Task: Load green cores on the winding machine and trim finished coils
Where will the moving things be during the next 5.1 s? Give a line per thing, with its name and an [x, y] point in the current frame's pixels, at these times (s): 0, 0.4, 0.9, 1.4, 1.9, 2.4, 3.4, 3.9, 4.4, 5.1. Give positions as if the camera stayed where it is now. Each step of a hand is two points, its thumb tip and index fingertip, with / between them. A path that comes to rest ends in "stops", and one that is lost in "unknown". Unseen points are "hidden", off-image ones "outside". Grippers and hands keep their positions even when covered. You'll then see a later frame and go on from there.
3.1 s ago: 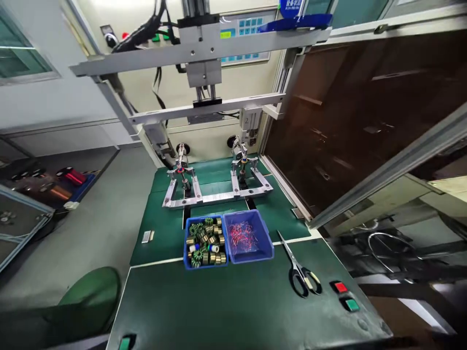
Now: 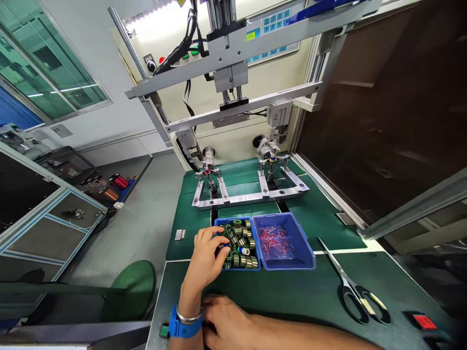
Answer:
green slotted core: [225, 247] [223, 243] [226, 231] [227, 228] [225, 239] stops
left hand: [225, 247]/[229, 244] [222, 241]/[228, 236] [223, 229]/[230, 219] [226, 226]/[229, 224] [224, 243]/[227, 234] [223, 242]/[228, 236] [225, 244]/[227, 231] stops
right hand: [204, 333]/[194, 335] [206, 334]/[195, 336] [210, 327]/[200, 330] [210, 327]/[198, 323] [207, 328]/[199, 327] [210, 329]/[199, 329] stops

